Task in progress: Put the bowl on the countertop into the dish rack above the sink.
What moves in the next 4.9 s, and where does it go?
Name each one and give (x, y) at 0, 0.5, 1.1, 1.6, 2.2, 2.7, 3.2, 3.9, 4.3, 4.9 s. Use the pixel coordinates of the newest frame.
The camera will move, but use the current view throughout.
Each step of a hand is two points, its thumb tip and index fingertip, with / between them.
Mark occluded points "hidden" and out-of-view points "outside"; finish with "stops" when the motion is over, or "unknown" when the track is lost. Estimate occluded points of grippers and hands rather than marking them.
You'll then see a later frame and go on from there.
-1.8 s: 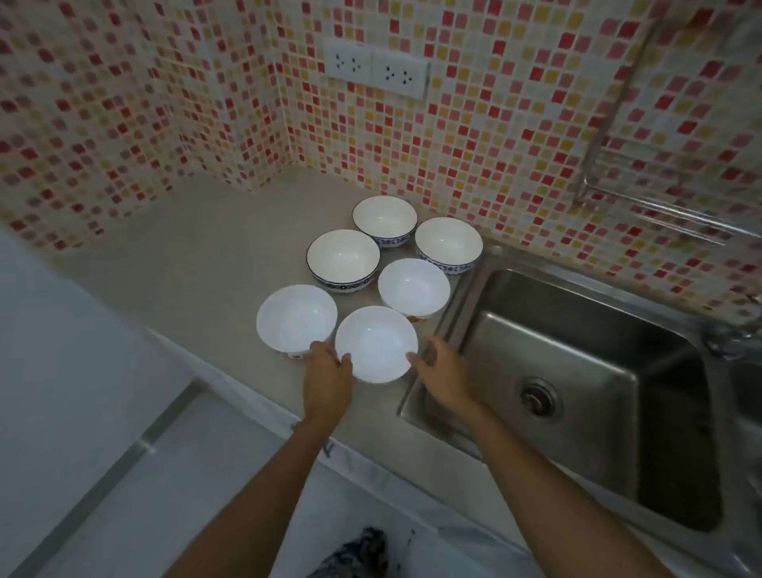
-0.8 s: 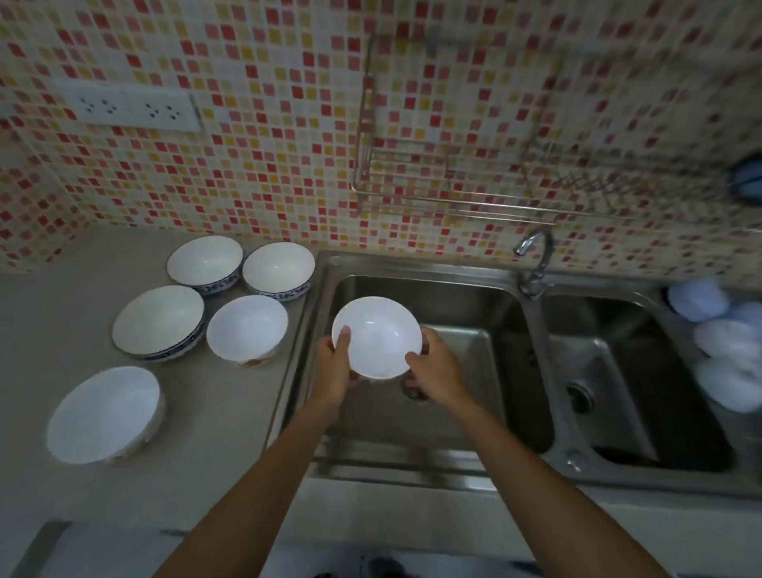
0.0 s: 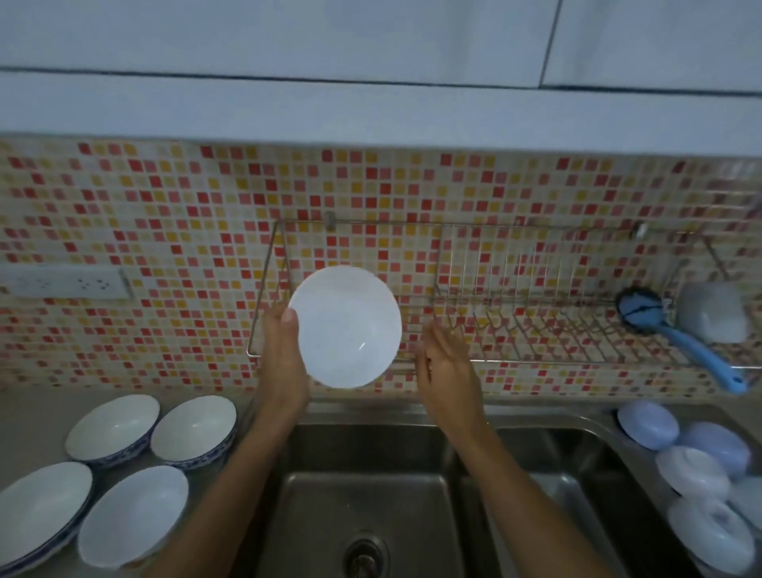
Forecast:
white bowl with bear print: (344, 327) (386, 296) (388, 308) (391, 311) (401, 303) stops
white bowl with bear print: (133, 517) (133, 517) (133, 517) (133, 517) (133, 517) (133, 517) (133, 517) (140, 495) (155, 497) (250, 437)
left hand: (291, 308)/(301, 297) (401, 321)/(388, 267) (398, 340)/(401, 285) (388, 328)/(399, 294) (397, 325)/(402, 301) (394, 324)/(388, 301) (307, 429)/(286, 387) (118, 516)/(104, 534) (115, 537)/(119, 519) (205, 420)/(211, 412)
right hand: (416, 351)/(423, 328) (418, 349)/(424, 327) (418, 352)/(425, 329) (419, 354)/(426, 329) (422, 357)/(425, 334) (421, 362)/(426, 336) (342, 470)/(363, 418) (160, 497)/(194, 484) (184, 514)/(202, 499) (280, 454)/(284, 453)

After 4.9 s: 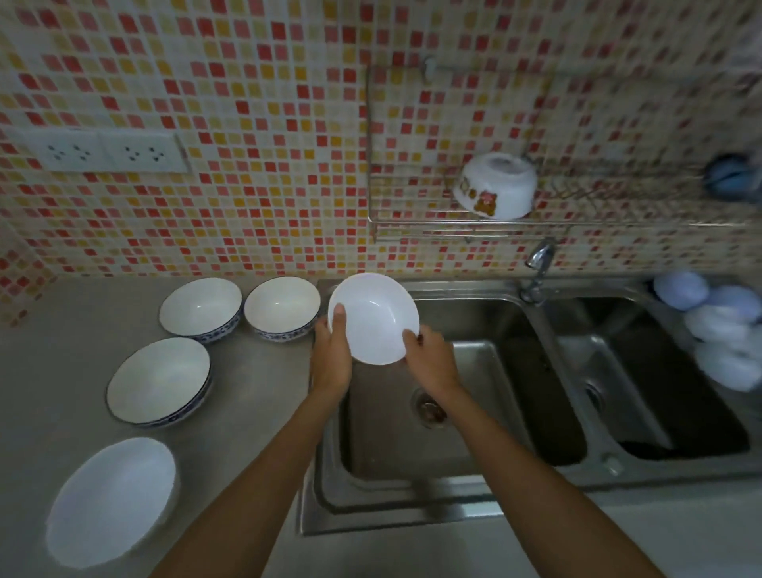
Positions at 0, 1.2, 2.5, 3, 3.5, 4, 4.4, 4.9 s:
white bowl with bear print: (374, 318) (442, 171) (417, 184) stops
white bowl with colorful print: (113, 502) (113, 502) (113, 502) (113, 502) (113, 502) (130, 488) (212, 458) (382, 355)
left hand: (342, 302)/(335, 297) (467, 199)/(445, 144) (459, 213)/(442, 202) (450, 252)/(432, 212) (184, 397)/(143, 373) (85, 510)/(38, 503) (150, 483)/(172, 471) (350, 321)/(346, 326)
right hand: (406, 331)/(402, 332) (496, 227)/(496, 209) (499, 233)/(498, 212) (487, 250)/(503, 215) (269, 418)/(271, 374) (156, 498)/(174, 458) (253, 457)/(249, 438) (414, 367)/(409, 349)

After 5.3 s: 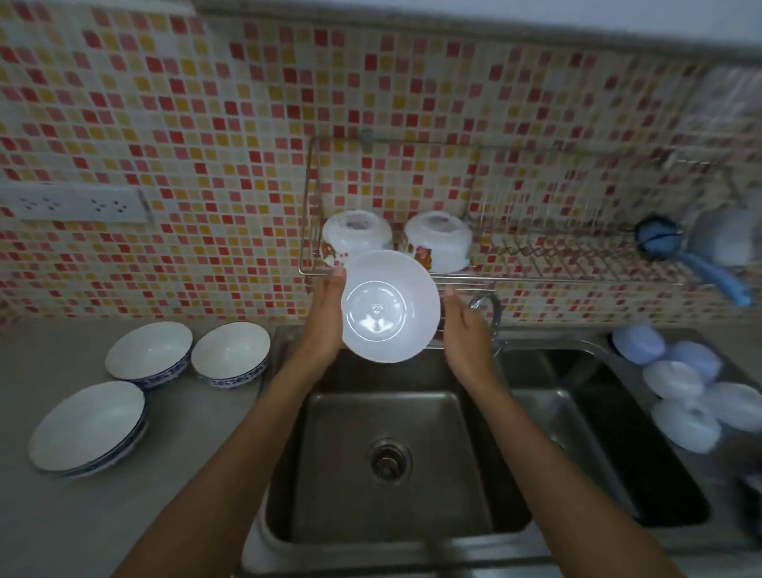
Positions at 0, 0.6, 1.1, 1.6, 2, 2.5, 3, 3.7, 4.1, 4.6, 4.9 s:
white bowl with colorful print: (388, 305) (406, 201) (437, 221) (440, 238) stops
blue-patterned bowl: (89, 429) (89, 429) (89, 429) (89, 429) (89, 429) (89, 429) (89, 429) (89, 429) (106, 424) (124, 433) (176, 405)
left hand: (339, 267)/(350, 267) (409, 180)/(380, 164) (457, 253)/(456, 198) (457, 260)/(458, 214) (456, 256)/(452, 219) (399, 243)/(375, 228) (379, 297)/(368, 258) (66, 431)/(18, 415) (48, 455)/(20, 443) (59, 461)/(66, 452) (121, 411)/(125, 412)
right hand: (449, 292)/(427, 303) (458, 279)/(455, 272) (463, 279)/(457, 268) (461, 281)/(457, 267) (461, 282)/(457, 268) (458, 285)/(457, 269) (419, 326)/(441, 288) (149, 433)/(175, 397) (110, 434)/(151, 413) (143, 452)/(143, 454) (204, 429)/(199, 427)

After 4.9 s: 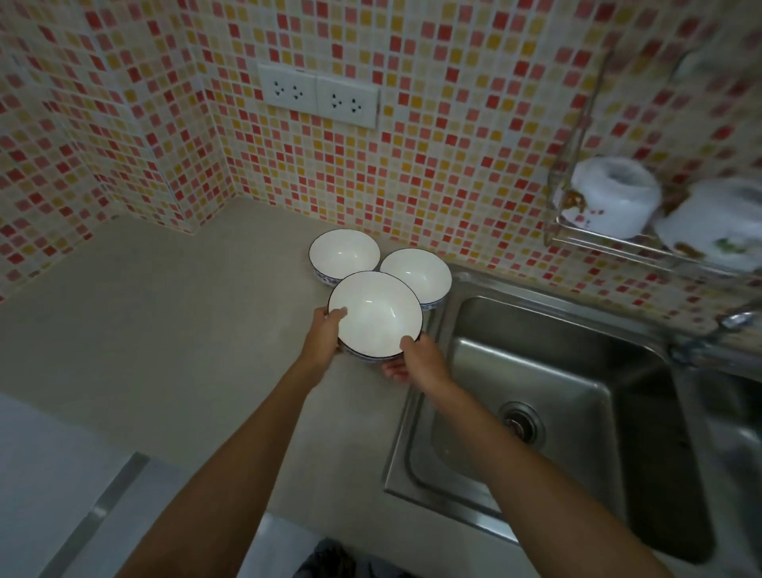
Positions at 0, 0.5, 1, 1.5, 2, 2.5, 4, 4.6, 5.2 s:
blue-patterned bowl: (375, 315) (500, 275) (584, 233) (712, 131) (728, 116) (641, 181) (614, 199) stops
left hand: (344, 308)/(341, 309) (467, 251)/(485, 253) (562, 201)/(566, 194) outside/(693, 63) outside (656, 226)/(685, 173) (646, 226)/(641, 185) (483, 311)/(455, 276) (401, 278)/(385, 276)
right hand: (403, 346)/(395, 342) (548, 299)/(534, 298) (700, 256)/(701, 237) (701, 271)/(704, 243) (698, 270)/(702, 242) (704, 270)/(702, 242) (689, 252)/(714, 237) (611, 310)/(643, 277) (419, 282)/(454, 283)

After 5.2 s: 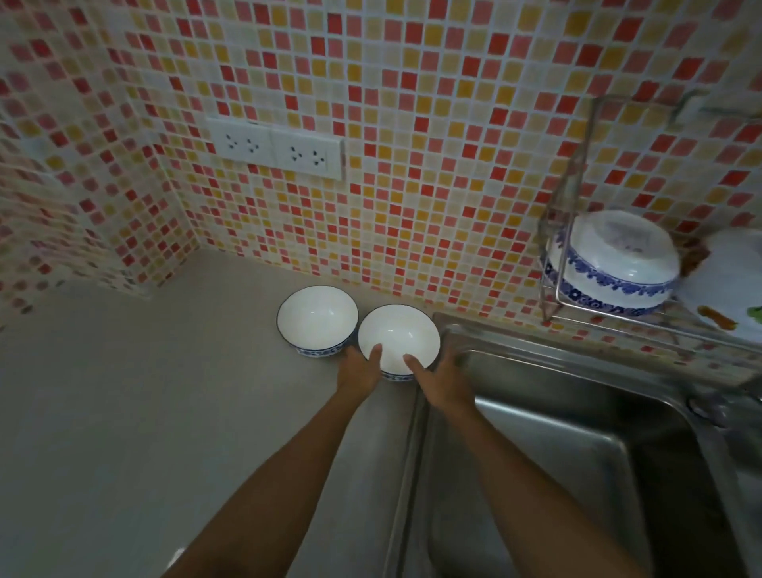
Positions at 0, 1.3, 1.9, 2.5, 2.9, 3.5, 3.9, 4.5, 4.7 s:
blue-patterned bowl: (399, 341) (591, 425) outside outside outside (759, 276) (739, 274) stops
left hand: (381, 346)/(364, 342) (512, 366)/(535, 358) (757, 222)/(712, 222) outside outside outside outside (664, 346)/(647, 286) (626, 370)/(622, 309)
right hand: (401, 353)/(441, 345) (697, 394)/(655, 406) outside outside outside outside outside outside (699, 416)/outside

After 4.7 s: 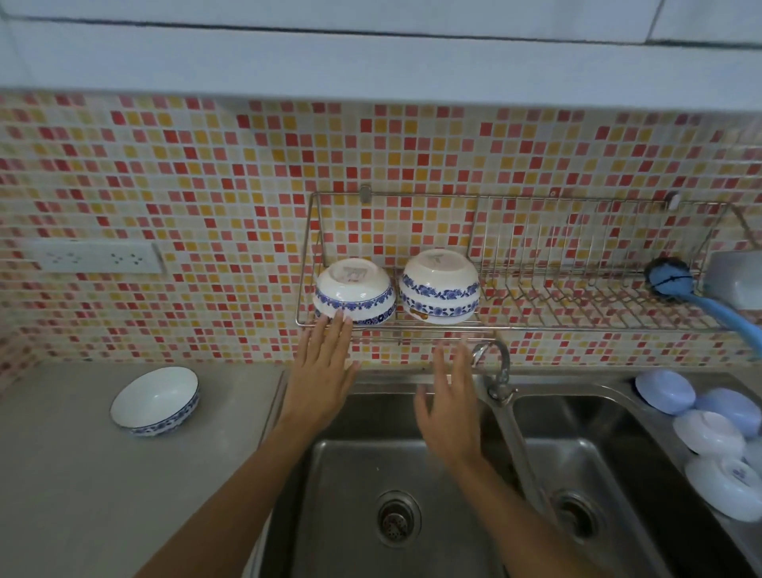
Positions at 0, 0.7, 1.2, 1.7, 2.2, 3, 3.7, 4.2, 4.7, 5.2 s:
blue-patterned bowl: (155, 400) (155, 400) (154, 399) (161, 410) (207, 403) (309, 283) (364, 223) (357, 278) stops
left hand: (357, 362)/(344, 320) (119, 431)/(105, 417) (124, 418)/(116, 413) (127, 432)/(130, 423) (175, 407)/(163, 404) (244, 258)/(264, 258) (382, 239)/(359, 199) (377, 311)/(375, 259) stops
right hand: (418, 384)/(443, 344) (203, 448)/(208, 452) (165, 405)/(201, 400) (183, 426)/(186, 427) (233, 428)/(235, 427) (407, 326)/(404, 321) (405, 335)/(404, 322) (405, 337)/(404, 321) (403, 339)/(403, 321) (410, 297)/(420, 269)

